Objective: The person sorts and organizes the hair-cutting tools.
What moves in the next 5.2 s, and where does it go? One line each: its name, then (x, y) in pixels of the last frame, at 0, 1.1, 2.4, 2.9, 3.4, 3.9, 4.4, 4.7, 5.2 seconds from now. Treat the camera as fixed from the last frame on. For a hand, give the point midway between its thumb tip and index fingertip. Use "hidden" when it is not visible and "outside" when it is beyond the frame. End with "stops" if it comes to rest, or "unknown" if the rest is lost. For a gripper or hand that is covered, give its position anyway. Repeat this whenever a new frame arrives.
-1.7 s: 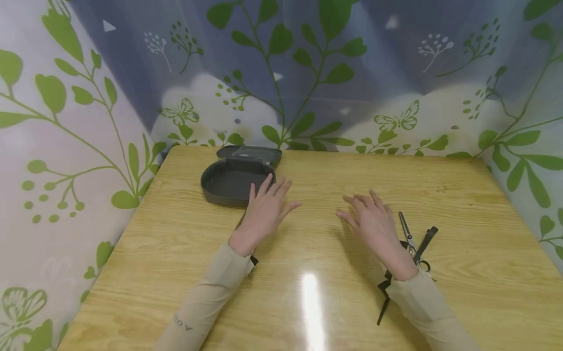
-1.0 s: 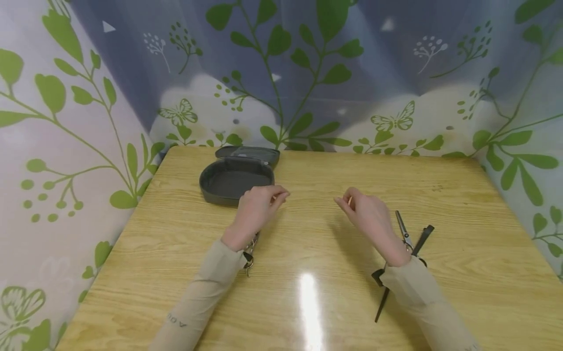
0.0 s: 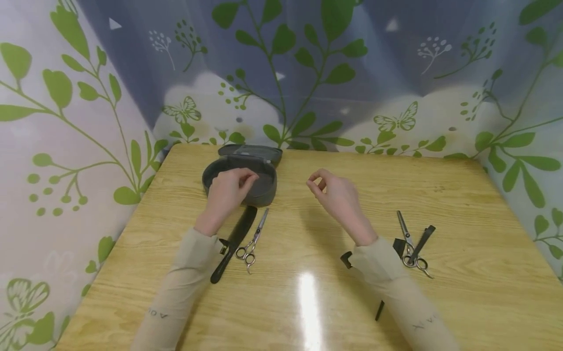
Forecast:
dark gray zip case: (242, 175) (242, 175) (242, 176) (243, 176) (247, 176) (253, 177) (257, 177) (259, 177) (262, 177)
left hand: (259, 178) (205, 169) (209, 175) (211, 175) (215, 175) (221, 175) (224, 176) (226, 176) (229, 177)
right hand: (307, 182) (282, 173) (275, 177) (276, 178) (279, 177) (285, 178) (289, 178) (292, 178) (295, 179)

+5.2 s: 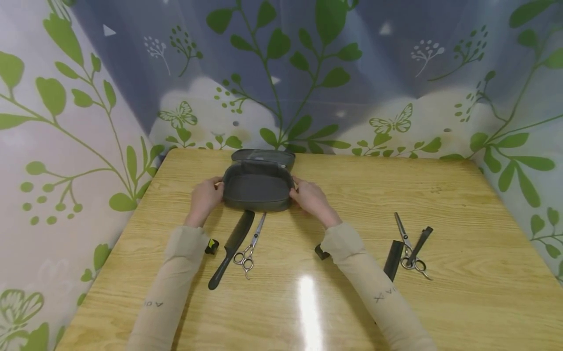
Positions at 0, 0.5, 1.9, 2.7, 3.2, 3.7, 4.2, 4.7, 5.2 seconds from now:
dark gray zip case: (259, 180) (264, 180) (277, 182) (289, 182) (297, 183) (302, 184) (303, 185) (305, 186) (306, 189)
left hand: (226, 181) (231, 181) (245, 183) (258, 184) (265, 185) (270, 185) (272, 186) stops
right hand: (292, 182) (297, 183) (311, 184) (324, 185) (330, 185) (335, 187) (337, 188) stops

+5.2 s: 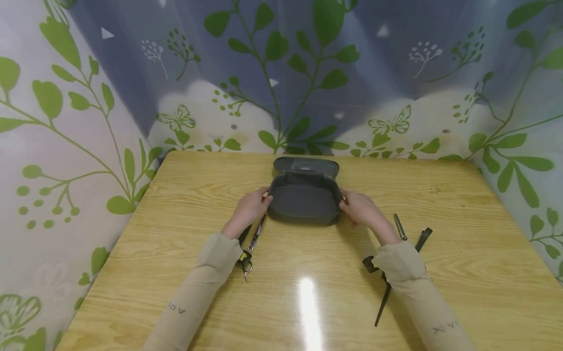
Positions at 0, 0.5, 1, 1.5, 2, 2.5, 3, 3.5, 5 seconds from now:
dark gray zip case: (304, 191) (306, 193) (307, 196) (307, 198) (307, 201) (309, 203) (309, 205) (309, 209) (310, 218)
left hand: (272, 191) (273, 194) (274, 197) (275, 200) (276, 203) (276, 206) (276, 209) (275, 212) (275, 221)
right hand: (338, 193) (339, 196) (339, 197) (339, 199) (340, 203) (341, 205) (343, 207) (344, 211) (345, 220)

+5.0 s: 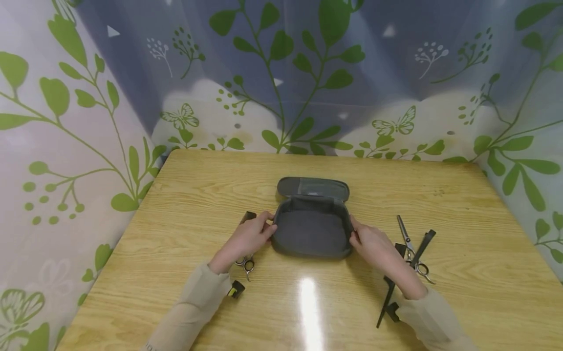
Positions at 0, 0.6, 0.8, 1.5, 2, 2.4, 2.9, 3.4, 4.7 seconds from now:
dark gray zip case: (312, 218) (313, 220) (313, 221) (314, 225) (315, 230) (315, 231) (316, 235) stops
silver hair-cutting scissors: (248, 260) (248, 260) (248, 260) (248, 260) (248, 260) (248, 260) (248, 260) (248, 260) (260, 238)
left hand: (278, 221) (278, 224) (278, 224) (278, 229) (279, 234) (279, 236) (279, 242) (277, 237) (253, 242)
right hand: (348, 221) (349, 225) (349, 226) (351, 230) (352, 235) stops

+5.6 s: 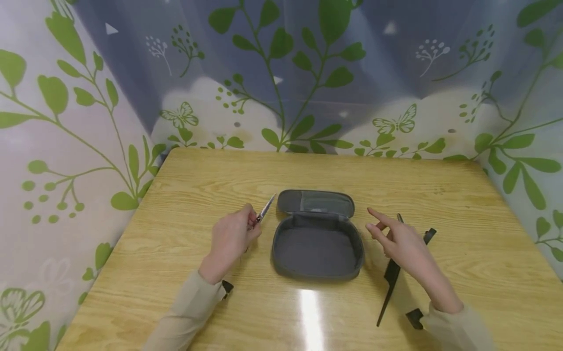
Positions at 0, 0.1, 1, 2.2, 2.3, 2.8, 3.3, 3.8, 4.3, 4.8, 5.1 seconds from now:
silver hair-cutting scissors: (257, 221) (263, 220) (306, 233) (311, 207) (310, 207) (297, 200) (263, 197) (270, 203) (275, 205) (288, 204) (289, 203)
left hand: (258, 223) (264, 221) (306, 231) (286, 199) (286, 198) (274, 191) (244, 189) (250, 195) (258, 198) (270, 199) (273, 198)
right hand: (362, 216) (359, 211) (329, 220) (336, 203) (335, 205) (341, 200) (347, 201) (342, 206) (341, 209) (337, 199) (310, 202)

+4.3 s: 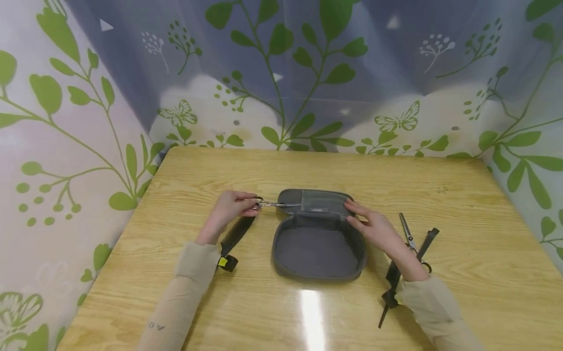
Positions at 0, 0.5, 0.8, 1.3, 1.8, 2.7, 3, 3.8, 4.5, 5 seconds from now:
silver hair-cutting scissors: (275, 205) (288, 204) (289, 203) (288, 203) (289, 203) (293, 204) (293, 205) (297, 205) (304, 205) (304, 205)
left hand: (258, 197) (270, 199) (273, 198) (273, 198) (277, 200) (285, 201) (288, 201) (294, 200) (289, 204) (288, 207)
right hand: (343, 209) (338, 199) (310, 202) (300, 204) (301, 204) (306, 199) (305, 199) (303, 201) (320, 195) (394, 199)

